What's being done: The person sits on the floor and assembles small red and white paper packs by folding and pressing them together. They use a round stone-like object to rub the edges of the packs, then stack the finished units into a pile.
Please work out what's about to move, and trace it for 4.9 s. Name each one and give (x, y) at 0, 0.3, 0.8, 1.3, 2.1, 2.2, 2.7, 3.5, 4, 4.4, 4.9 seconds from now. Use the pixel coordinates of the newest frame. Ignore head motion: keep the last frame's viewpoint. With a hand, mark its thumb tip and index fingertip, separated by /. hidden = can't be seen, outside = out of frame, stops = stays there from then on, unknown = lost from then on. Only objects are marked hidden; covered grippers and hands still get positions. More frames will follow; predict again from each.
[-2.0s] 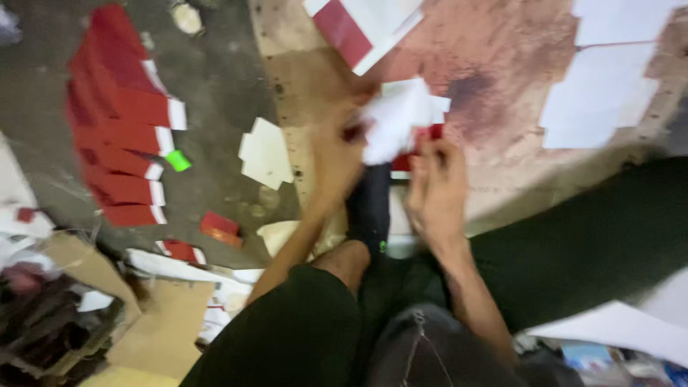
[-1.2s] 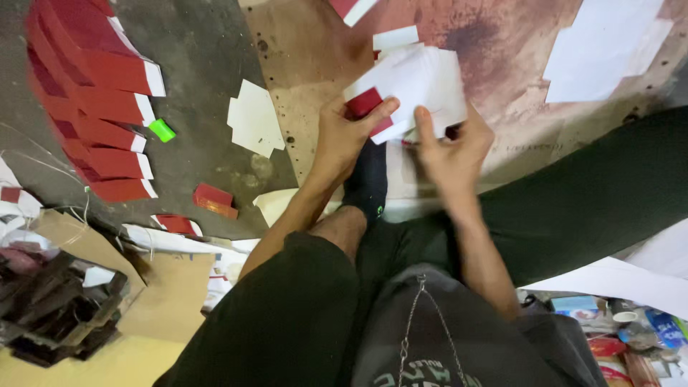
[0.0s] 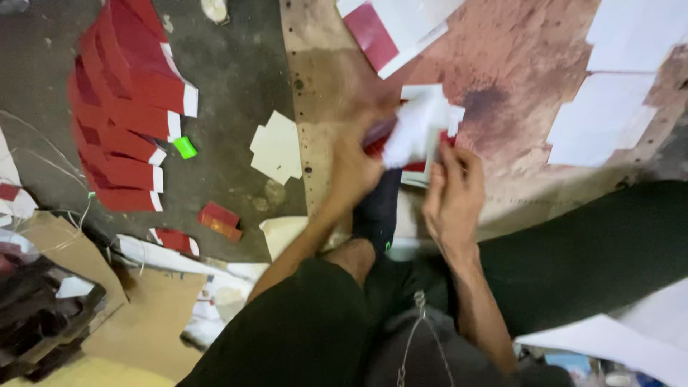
bunch of flat white and red paper blanks: (411, 131) (389, 117) (392, 110) (391, 104) (388, 81) (404, 149) (406, 132) (389, 136) (390, 108) (416, 136) (381, 101)
left hand: (389, 132)/(376, 107) (385, 133)/(376, 115) (386, 128)/(377, 114) (390, 124)/(379, 107) (381, 139)/(373, 120) (387, 140)/(373, 120) (387, 122)/(376, 106) (376, 133)/(365, 120) (389, 121)/(378, 107) (391, 140)/(382, 131) (390, 140)/(380, 121)
right hand: (436, 157)/(440, 140) (429, 157)/(433, 142) (429, 158)/(433, 140) (429, 157)/(436, 133) (423, 162)/(432, 145) (425, 161)/(434, 142) (421, 161)/(433, 141) (440, 146)/(450, 143) (420, 168)/(428, 153) (434, 154)/(448, 146) (415, 168)/(427, 152)

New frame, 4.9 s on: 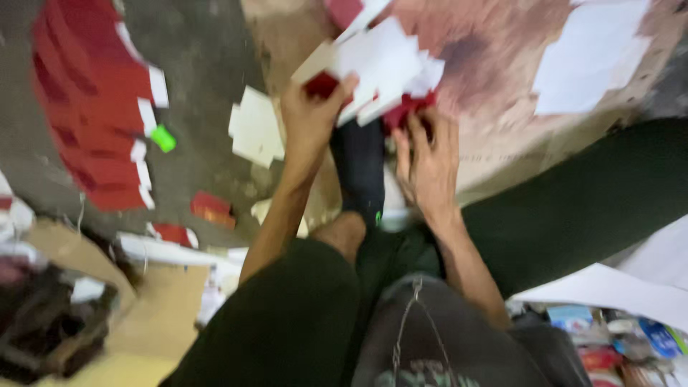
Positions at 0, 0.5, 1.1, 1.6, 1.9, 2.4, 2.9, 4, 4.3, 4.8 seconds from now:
bunch of flat white and red paper blanks: (363, 71) (393, 104) (389, 110) hidden hidden hidden hidden hidden hidden hidden
second bunch of flat white and red paper blanks: (357, 13) (357, 13) (357, 13) (357, 13) (357, 13) outside (389, 94) (388, 116) (362, 94) (362, 97)
left hand: (376, 113)/(364, 94) (377, 105)/(366, 100) (381, 103)/(370, 96) (399, 120)/(406, 87) (405, 134)/(409, 92) (362, 10)/outside (373, 108)/(373, 90) (354, 127)/(352, 98) (366, 124)/(357, 100) (361, 119)/(350, 93)
right hand: (404, 141)/(415, 124) (406, 139)/(420, 119) (412, 130)/(415, 116) (425, 114)/(423, 85) (445, 65)/(451, 42) outside (426, 92)/(439, 84) (420, 186)/(418, 161) (412, 125)/(418, 102) (408, 124)/(412, 101)

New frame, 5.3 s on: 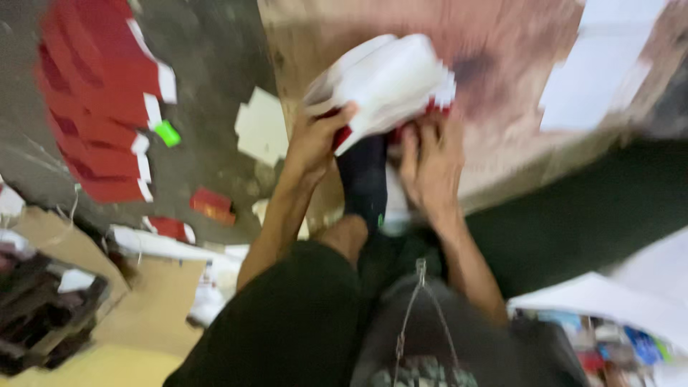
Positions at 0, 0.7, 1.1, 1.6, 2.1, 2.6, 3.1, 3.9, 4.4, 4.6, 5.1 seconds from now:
second bunch of flat white and red paper blanks: (378, 86) (395, 110) (384, 115) (333, 93) (391, 119) (346, 102) (399, 127) (396, 128) (393, 139) (381, 134) (390, 131)
left hand: (369, 129)/(368, 118) (366, 134)/(361, 118) (366, 136)/(364, 114) (330, 125)/(331, 112) (371, 130)/(376, 110) (335, 119)/(340, 105) (359, 121)/(359, 86) (376, 119)/(371, 92) (363, 141)/(360, 123) (372, 151)/(366, 130) (375, 121)/(367, 94)
right hand: (414, 148)/(422, 131) (412, 159)/(428, 137) (403, 150)/(422, 128) (406, 154)/(431, 125) (419, 154)/(434, 133) (413, 136)/(424, 124) (431, 138)/(437, 118) (419, 138)/(423, 120) (411, 142)/(417, 121) stops

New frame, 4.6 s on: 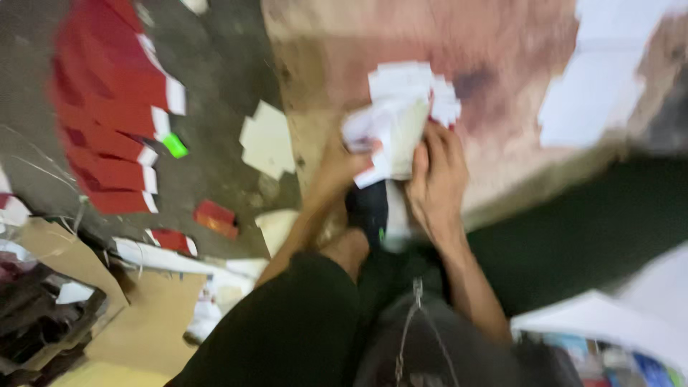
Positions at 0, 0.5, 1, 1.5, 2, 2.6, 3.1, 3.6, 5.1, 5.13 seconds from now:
second bunch of flat white and red paper blanks: (387, 140) (398, 135) (398, 133) (393, 122) (380, 104) (390, 110) (393, 110) (390, 116) (384, 107) (394, 118)
left hand: (376, 155)/(370, 133) (381, 126)/(373, 99) (379, 126)/(374, 104) (373, 121)/(363, 95) (370, 115)/(355, 99) (372, 118)/(362, 97) (377, 117)/(367, 95) (374, 119)/(363, 99) (376, 102)/(366, 85) (381, 104)/(369, 86)
right hand: (416, 147)/(422, 127) (414, 149)/(424, 128) (413, 152)/(432, 124) (408, 144)/(427, 118) (405, 135)/(419, 109) (407, 144)/(419, 124) (408, 154)/(419, 129) (404, 158)/(415, 127) (407, 149)/(418, 125) (408, 143)/(422, 116)

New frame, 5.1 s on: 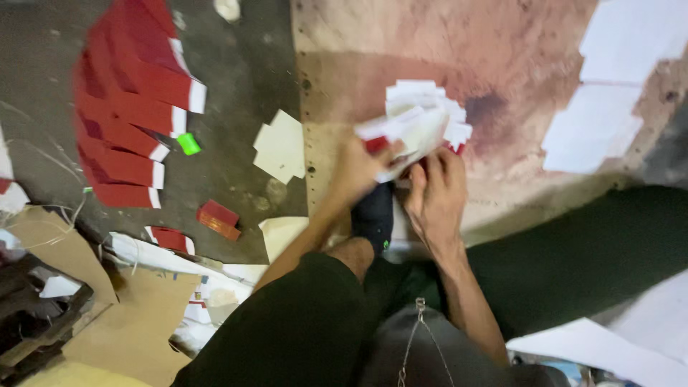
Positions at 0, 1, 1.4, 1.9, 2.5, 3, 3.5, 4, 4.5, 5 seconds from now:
second bunch of flat white and red paper blanks: (402, 138) (380, 110) (408, 154) (392, 145) (371, 140) hidden hidden hidden hidden hidden
stack of folded red and white paper packs: (428, 120) (428, 120) (428, 120) (428, 120) (428, 120) (428, 120) (433, 119) (422, 128) (427, 142) (428, 171)
left hand: (392, 123)/(380, 106) (387, 133)/(381, 131) (389, 148)/(382, 142) (392, 136)/(386, 125) (396, 141)/(389, 134) (407, 150)/(414, 118) (419, 177)/(419, 96) (413, 139)/(412, 85) (413, 151)/(417, 147) (419, 165)/(425, 143)
right hand: (415, 160)/(430, 136) (412, 172)/(426, 148) (418, 174)/(428, 156) (425, 169)/(433, 154) (423, 166)/(429, 153) (426, 156)/(428, 113) (442, 161)/(476, 141) (419, 158)/(456, 117) (429, 149)/(459, 113) (462, 134)/(459, 121)

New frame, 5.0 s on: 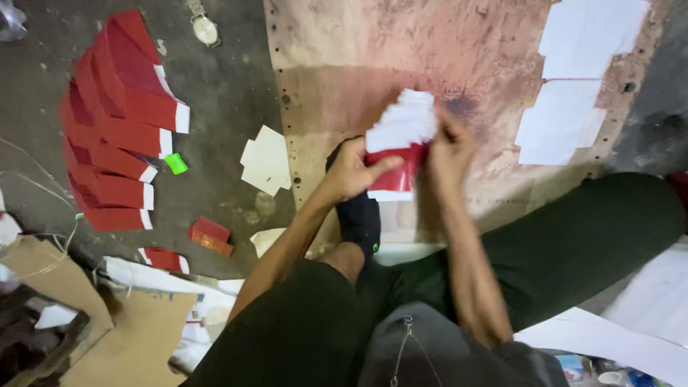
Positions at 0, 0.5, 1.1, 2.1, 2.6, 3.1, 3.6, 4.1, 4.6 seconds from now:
stack of folded red and white paper packs: (400, 148) (425, 143) (420, 102) (390, 80) (377, 70) (390, 112) (400, 99) (397, 120) (405, 111)
left hand: (399, 149)/(403, 126) (430, 170)/(417, 94) (394, 150)/(413, 72) (376, 135)/(374, 80) (403, 130)/(363, 65) (384, 104)/(372, 72) (402, 116)/(381, 69) (391, 107)/(391, 87) (399, 123)/(382, 85)
right hand: (438, 113)/(434, 100) (483, 144)/(460, 83) (380, 183)/(410, 115) (363, 165)/(400, 84) (428, 140)/(463, 61) (396, 115)/(447, 57) (408, 125)/(441, 75) (404, 139)/(427, 99) (409, 133)/(457, 90)

